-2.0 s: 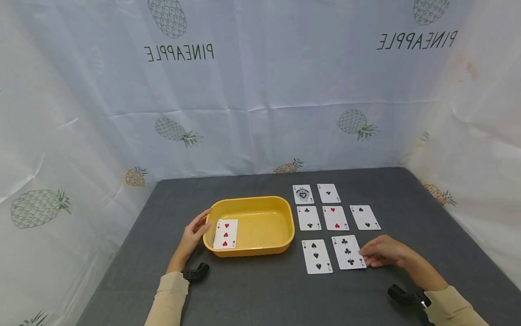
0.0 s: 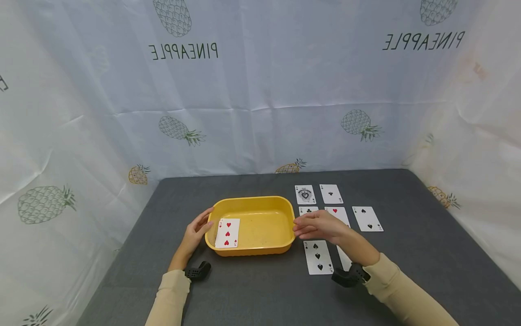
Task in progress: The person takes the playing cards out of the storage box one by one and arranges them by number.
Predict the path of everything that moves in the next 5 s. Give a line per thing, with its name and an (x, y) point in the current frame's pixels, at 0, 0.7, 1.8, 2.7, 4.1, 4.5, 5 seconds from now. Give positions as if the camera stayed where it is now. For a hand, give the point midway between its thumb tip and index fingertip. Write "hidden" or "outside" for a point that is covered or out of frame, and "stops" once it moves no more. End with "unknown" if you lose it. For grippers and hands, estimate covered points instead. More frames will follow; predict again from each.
three of hearts playing card: (227, 233) (227, 233) (227, 233) (226, 232) (230, 231) (230, 228) (244, 223)
right hand: (295, 226) (259, 227) (240, 227) (231, 231) (236, 231) (238, 230) (252, 224)

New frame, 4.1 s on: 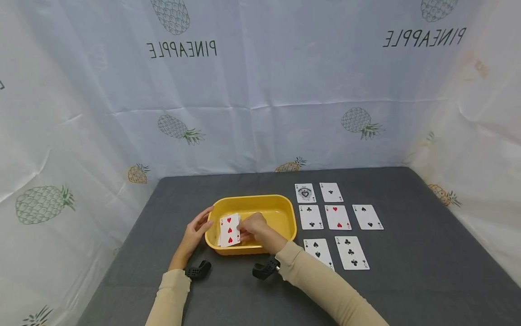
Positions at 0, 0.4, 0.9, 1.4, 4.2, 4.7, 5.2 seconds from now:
three of hearts playing card: (230, 230) (230, 227) (244, 222) (269, 221) (386, 254) stops
right hand: (236, 231) (237, 230) (252, 223) (279, 223) (404, 256) (376, 243) (324, 233)

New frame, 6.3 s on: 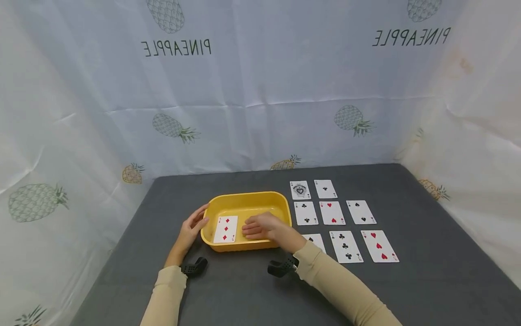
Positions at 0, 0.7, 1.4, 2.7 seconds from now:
right hand: (244, 224) (235, 225) (227, 229) unknown

